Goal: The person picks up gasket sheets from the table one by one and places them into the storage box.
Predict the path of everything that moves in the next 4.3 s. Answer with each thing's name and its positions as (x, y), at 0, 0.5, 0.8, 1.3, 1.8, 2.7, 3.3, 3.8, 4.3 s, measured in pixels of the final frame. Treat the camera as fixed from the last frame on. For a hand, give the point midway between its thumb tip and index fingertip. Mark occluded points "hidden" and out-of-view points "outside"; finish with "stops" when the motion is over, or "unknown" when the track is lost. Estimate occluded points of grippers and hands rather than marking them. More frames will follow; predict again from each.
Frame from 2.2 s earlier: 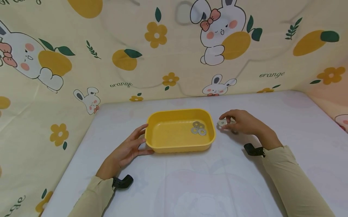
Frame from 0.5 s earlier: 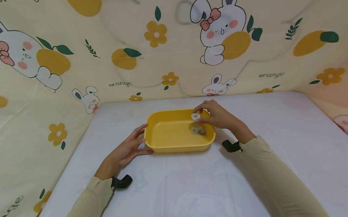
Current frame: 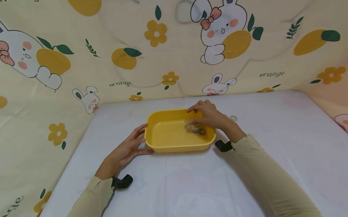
silver metal washer: (233, 118) (233, 118) (233, 118) (233, 118) (233, 118) (238, 123) (240, 125) stops
right hand: (192, 118) (199, 116) (209, 117) (227, 117) (235, 118) (242, 124) stops

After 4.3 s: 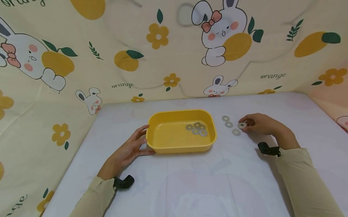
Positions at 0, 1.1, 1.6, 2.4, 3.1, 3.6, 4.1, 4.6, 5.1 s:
silver metal washer: (242, 125) (240, 117) (238, 112) (232, 112) (222, 114) (207, 118) (197, 123) (188, 127) (189, 133)
right hand: (244, 127) (242, 118) (239, 114) (234, 114) (224, 117) (209, 121) (200, 125) (191, 127) (211, 120)

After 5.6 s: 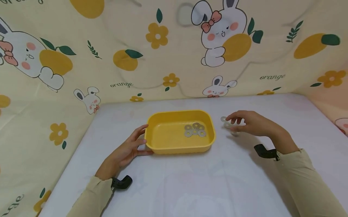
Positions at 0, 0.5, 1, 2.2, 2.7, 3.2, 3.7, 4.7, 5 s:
silver metal washer: (235, 133) (235, 133) (235, 132) (237, 133) (238, 132) (236, 131) (232, 124) (224, 122) (212, 125)
right hand: (232, 126) (236, 132) (235, 134) (240, 134) (239, 134) (237, 133) (234, 126) (226, 125) (214, 127)

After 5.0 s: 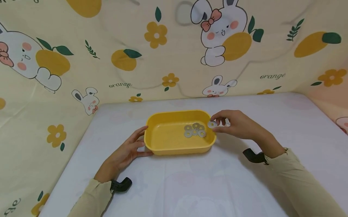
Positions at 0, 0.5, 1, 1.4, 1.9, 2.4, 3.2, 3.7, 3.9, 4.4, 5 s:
silver metal washer: (212, 125) (198, 128) (188, 126) (183, 133) stops
right hand: (215, 127) (202, 131) (191, 128) (184, 128) (204, 118) (228, 120) (231, 127) (232, 132) stops

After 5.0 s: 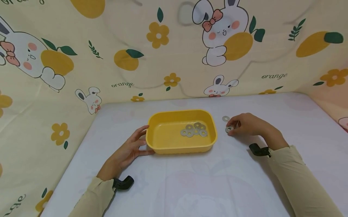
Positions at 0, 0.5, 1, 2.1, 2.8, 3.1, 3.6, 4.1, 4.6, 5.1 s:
silver metal washer: (229, 128) (228, 124) (228, 120) (226, 116) (199, 117) (195, 117) (190, 112) (181, 111) (188, 120) (194, 129)
right hand: (231, 131) (230, 126) (231, 122) (229, 118) (201, 119) (196, 119) (191, 115) (183, 112) (183, 114) (198, 110)

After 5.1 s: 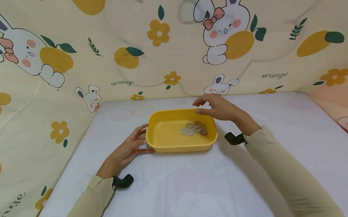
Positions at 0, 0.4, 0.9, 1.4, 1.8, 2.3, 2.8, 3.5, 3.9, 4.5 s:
silver metal washer: hidden hidden (225, 117) (226, 119) (228, 121) (228, 122) (227, 121) (223, 113) (216, 109) (201, 106)
right hand: (198, 109) (215, 112) (229, 117) (229, 121) (230, 122) (229, 123) (229, 122) (225, 115) (218, 110) (204, 108)

